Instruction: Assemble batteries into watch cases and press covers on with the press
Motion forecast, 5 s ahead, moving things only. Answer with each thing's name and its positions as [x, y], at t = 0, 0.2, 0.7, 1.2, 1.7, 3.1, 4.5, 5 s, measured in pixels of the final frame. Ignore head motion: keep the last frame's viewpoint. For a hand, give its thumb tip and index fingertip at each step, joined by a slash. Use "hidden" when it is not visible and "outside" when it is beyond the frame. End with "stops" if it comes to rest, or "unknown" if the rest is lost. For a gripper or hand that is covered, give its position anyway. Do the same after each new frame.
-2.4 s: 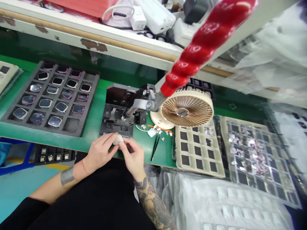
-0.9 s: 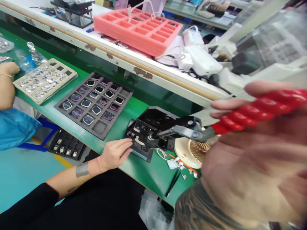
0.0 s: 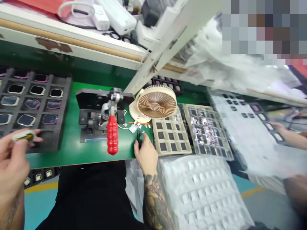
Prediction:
black tweezers: [140, 136] [141, 140] [132, 151] [129, 147] [129, 148] [146, 95] [143, 140] [143, 140]
silver watch case: [74, 142] [87, 142] [103, 142] [103, 143] [103, 143] [104, 145] [114, 150] [115, 150]
right hand: [138, 141]/[142, 133] [141, 145]/[137, 140] [118, 147]/[118, 144] [115, 145]/[114, 143] [115, 145]/[114, 143] [145, 97]/[143, 95] [173, 113]/[175, 112] [173, 114]/[177, 112]

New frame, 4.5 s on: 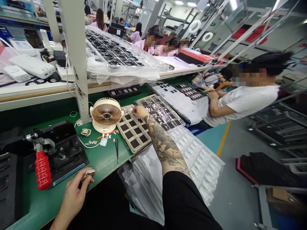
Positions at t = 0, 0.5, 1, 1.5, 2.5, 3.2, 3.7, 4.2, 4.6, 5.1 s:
silver watch case: [89, 174] [89, 174] [83, 168] [85, 165] [86, 171] [85, 179] [75, 176] [75, 181] [76, 179] [87, 174]
left hand: [90, 177]/[91, 169] [90, 177]/[92, 170] [85, 165]/[88, 164] [87, 165]/[88, 164] [90, 171]/[89, 175] [89, 173]/[83, 188] [79, 178]/[78, 174] [78, 180]/[77, 180] [81, 180]/[81, 173] [90, 176]/[87, 169]
right hand: [130, 113]/[132, 111] [131, 113]/[133, 110] [143, 122]/[139, 119] [96, 157]/[94, 155] [94, 165]/[86, 167] [87, 186]/[82, 176] [102, 171]/[97, 166] [97, 163]/[94, 165] [108, 163]/[106, 161] [146, 162]/[145, 156]

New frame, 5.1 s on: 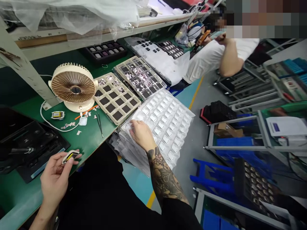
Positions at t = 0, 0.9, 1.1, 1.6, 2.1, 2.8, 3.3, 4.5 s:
red-handled press lever: outside outside outside outside outside outside [33, 150] outside
silver watch case: [70, 157] [56, 159] [44, 166] [41, 169] [51, 165] [51, 168] [25, 180] hidden
white watch back cover: hidden [89, 141] [58, 166] [46, 172] [53, 164] [50, 167] [24, 179] hidden
left hand: [73, 158]/[69, 152] [56, 158]/[52, 153] [44, 165]/[44, 158] [46, 168]/[43, 161] [52, 167]/[54, 152] [47, 170]/[50, 164] [27, 182]/[26, 172] [46, 156]/[51, 152]
right hand: [132, 129]/[130, 124] [94, 148]/[86, 143] [64, 164]/[53, 163] [58, 169]/[41, 170] [64, 162]/[50, 164] [53, 163]/[51, 163] outside [69, 147]/[53, 143]

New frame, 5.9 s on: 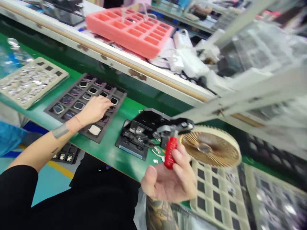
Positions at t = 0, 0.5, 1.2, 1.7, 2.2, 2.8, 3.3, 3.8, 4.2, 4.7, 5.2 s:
red-handled press lever: [171, 152] [157, 152] stops
black tweezers: hidden [176, 179] [177, 183] [167, 190] [169, 192] [185, 188] [172, 184] [206, 152] [191, 176] [181, 178] [172, 180]
silver watch case: [114, 101] [122, 122] [138, 162] [138, 161] [139, 159] [145, 159] [146, 159] [140, 162] [140, 164] [144, 163] [145, 166]
right hand: [151, 162]/[171, 164] [173, 182]/[181, 175] [173, 181]/[174, 177] [153, 177]/[155, 173] [162, 183]/[163, 179] [179, 185]/[181, 182] [173, 182]/[171, 179] [203, 153]/[198, 151] [190, 185]/[192, 178] [160, 166]/[158, 160] [155, 171]/[155, 168]

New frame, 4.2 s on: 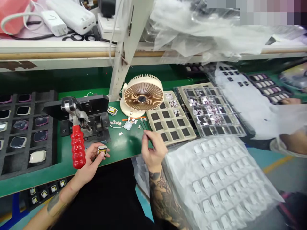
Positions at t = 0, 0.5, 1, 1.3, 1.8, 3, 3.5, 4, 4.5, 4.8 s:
black tweezers: [144, 127] [141, 133] [139, 138] stops
silver watch case: [102, 151] [102, 149] [105, 150] [104, 155] [104, 155] [110, 151] [104, 147] [89, 147] [87, 149] [93, 152]
white watch back cover: hidden hidden hidden hidden hidden hidden [208, 189] [100, 155] [87, 148] [93, 151]
left hand: [105, 151]/[105, 147] [105, 148]/[103, 144] [103, 153]/[107, 149] [104, 153]/[109, 149] [106, 156]/[108, 154] [116, 155]/[112, 144] [107, 149]/[104, 141] [96, 149]/[94, 138] [90, 153]/[89, 139] [91, 153]/[94, 148]
right hand: [144, 136]/[142, 130] [124, 135]/[121, 132] [115, 147]/[113, 145] [108, 150]/[105, 150] [110, 150]/[108, 151] [199, 185]/[199, 176] [209, 195]/[204, 182] [106, 153]/[103, 152] [93, 152]/[86, 147] [98, 149]/[95, 146]

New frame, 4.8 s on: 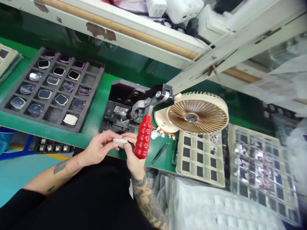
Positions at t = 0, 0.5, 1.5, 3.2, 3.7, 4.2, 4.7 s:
black tweezers: [160, 153] [160, 153] [160, 153] hidden [165, 150] [168, 155] [149, 162]
silver watch case: hidden hidden [124, 129] [88, 80] stops
silver watch case: [120, 143] [112, 135] [108, 130] hidden hidden hidden hidden
silver watch case: [61, 100] [61, 100] [61, 100] [61, 100] [63, 99] [92, 118] [123, 140]
white watch back cover: hidden hidden [124, 129] [88, 80] stops
white watch back cover: [120, 142] [112, 134] [108, 130] hidden hidden hidden hidden
left hand: [118, 143]/[121, 139] [111, 136]/[114, 127] [106, 135]/[110, 127] [69, 76]/[75, 76] [62, 100]/[69, 95] [108, 138]/[109, 131] [126, 143]/[126, 136]
right hand: [125, 142]/[123, 138] [131, 142]/[140, 128] [127, 134]/[123, 124] [128, 141]/[147, 133] [160, 151]/[170, 146] [163, 154]/[161, 148] [135, 152]/[134, 148]

